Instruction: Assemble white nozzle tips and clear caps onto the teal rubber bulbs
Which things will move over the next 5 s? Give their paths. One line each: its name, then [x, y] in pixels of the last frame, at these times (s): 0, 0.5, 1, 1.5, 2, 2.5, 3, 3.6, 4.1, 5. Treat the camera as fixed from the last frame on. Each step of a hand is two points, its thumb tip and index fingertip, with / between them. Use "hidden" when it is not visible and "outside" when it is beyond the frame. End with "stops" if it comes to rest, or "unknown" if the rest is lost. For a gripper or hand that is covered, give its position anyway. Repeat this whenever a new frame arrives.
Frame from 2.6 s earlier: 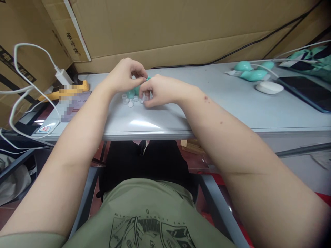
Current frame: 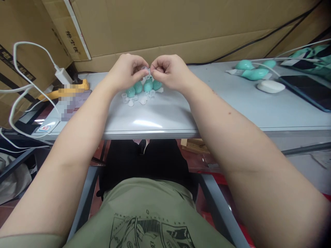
white nozzle tip with clear cap: [148, 72] [150, 74] [148, 73] [147, 76] [145, 87] [144, 89] stops
white nozzle tip with clear cap: [160, 90] [160, 90] [160, 90] [160, 90] [160, 89] [160, 88] [166, 72] [150, 62] stops
left hand: [149, 76]/[147, 75] [149, 77]/[149, 76] [146, 76]/[146, 76] [147, 78]/[146, 76] [142, 88]/[143, 84] [141, 92]/[142, 90] [149, 75]/[149, 69] [160, 63]/[151, 65] [158, 63]/[147, 64] [151, 62]/[148, 62]
right hand: [144, 79]/[154, 76] [145, 80]/[154, 75] [145, 77]/[154, 76] [147, 78]/[155, 75] [155, 91]/[153, 91] [162, 93]/[165, 80] [163, 82]/[169, 68] [144, 68]/[153, 58] [142, 65]/[149, 62] [147, 56]/[155, 60]

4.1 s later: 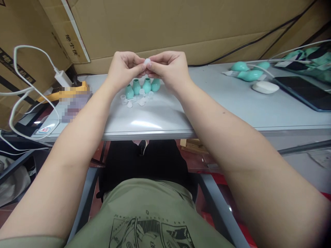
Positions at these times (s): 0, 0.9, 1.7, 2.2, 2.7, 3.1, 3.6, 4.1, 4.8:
white nozzle tip with clear cap: [147, 63] [148, 64] [147, 64] [140, 83] [138, 95] [138, 95] [138, 95] [138, 95] hidden
left hand: [155, 65]/[145, 66] [149, 64]/[146, 64] [150, 68]/[146, 66] [135, 84]/[137, 82] [134, 90]/[137, 89] [136, 89]/[139, 88] [137, 89]/[140, 87] [138, 86]/[140, 85] [136, 78]/[139, 79]
right hand: [140, 67]/[147, 64] [145, 58]/[153, 63] [141, 65]/[152, 64] [151, 91]/[150, 90] [148, 92]/[149, 90] [157, 98]/[152, 96] [155, 104]/[155, 96] [159, 95]/[155, 93] [135, 100]/[133, 100]

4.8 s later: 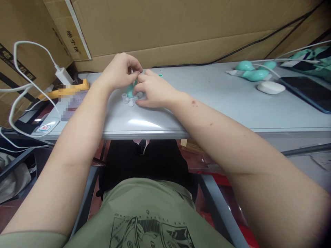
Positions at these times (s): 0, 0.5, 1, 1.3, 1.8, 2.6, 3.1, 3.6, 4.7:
white nozzle tip with clear cap: [137, 98] [137, 97] [146, 69] [146, 71] [147, 71] [149, 75] [146, 74] [143, 76] [146, 78]
left hand: [138, 76]/[141, 78] [137, 77]/[140, 76] [144, 74]/[144, 72] [145, 75]/[144, 74] [148, 77]/[145, 77] [149, 79]/[144, 80] [148, 79]/[145, 80] [140, 81]/[142, 80] [143, 84]/[148, 80]
right hand: [137, 99]/[134, 99] [137, 98]/[136, 98] [142, 77]/[149, 74] [145, 74]/[152, 73] [141, 78]/[153, 74] [141, 78]/[153, 76] [141, 80]/[152, 76] [148, 78]/[157, 75] [147, 80]/[149, 83]

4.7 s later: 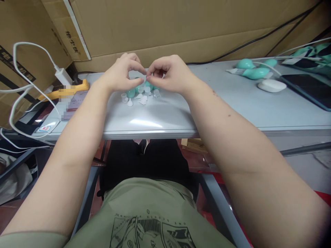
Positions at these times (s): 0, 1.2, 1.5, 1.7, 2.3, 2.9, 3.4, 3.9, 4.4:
white nozzle tip with clear cap: [145, 77] [150, 67] [151, 64] [147, 61] [147, 68] [147, 65] [148, 63] [145, 69] [141, 88]
left hand: [143, 84]/[148, 79] [150, 72]/[156, 65] [152, 69]/[158, 66] [151, 69]/[151, 73] [148, 73]/[142, 83] [149, 68]/[146, 75] [150, 68]/[149, 74] [148, 75]/[149, 72] [136, 92]/[141, 88]
right hand: [146, 79]/[149, 82] [144, 57]/[157, 57] [145, 61]/[154, 61] [145, 61]/[154, 60] [145, 68]/[151, 69] [145, 64]/[150, 65] [147, 58]/[150, 59] [150, 74]/[154, 69] [161, 93]/[156, 92]

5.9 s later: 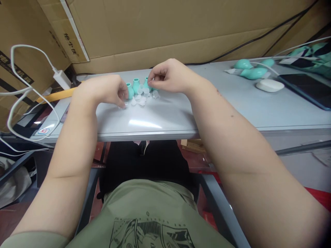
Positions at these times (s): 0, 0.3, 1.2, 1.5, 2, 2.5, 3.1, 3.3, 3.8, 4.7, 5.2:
white nozzle tip with clear cap: [126, 103] [130, 94] [143, 68] [143, 69] [144, 70] [143, 68] [143, 69] [143, 71] [144, 72] [141, 69] [145, 73]
left hand: [124, 108]/[124, 103] [125, 104]/[130, 100] [149, 69]/[149, 60] [142, 69]/[144, 59] [142, 69]/[143, 62] [143, 69]/[144, 63] [145, 69]/[143, 64] [144, 71]/[144, 67] [142, 73]/[143, 68] [142, 74]/[141, 64] [148, 76]/[142, 67]
right hand: [151, 89]/[153, 87] [148, 88]/[152, 85] [140, 76]/[149, 70] [138, 71]/[147, 70] [138, 73]/[149, 72] [135, 74]/[150, 72] [134, 77]/[149, 71] [136, 77]/[150, 75] [141, 79]/[151, 75] [156, 92]/[155, 91] [140, 79]/[143, 69]

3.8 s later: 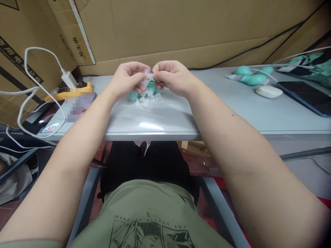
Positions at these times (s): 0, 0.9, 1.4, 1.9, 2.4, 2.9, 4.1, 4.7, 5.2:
white nozzle tip with clear cap: [148, 75] [145, 72] [150, 76] [163, 91] [166, 92] stops
left hand: [147, 76]/[148, 72] [146, 77]/[145, 68] [153, 79]/[146, 70] [147, 70]/[141, 68] [138, 60]/[130, 63] [131, 61]/[124, 65] [128, 69]/[126, 70] stops
right hand: [146, 81]/[155, 78] [159, 95]/[159, 93] [144, 82]/[148, 72] [156, 92]/[167, 89] [169, 72]/[176, 77] [171, 72]/[171, 73] [142, 76]/[153, 73] [150, 81]/[159, 79] [153, 80]/[161, 79]

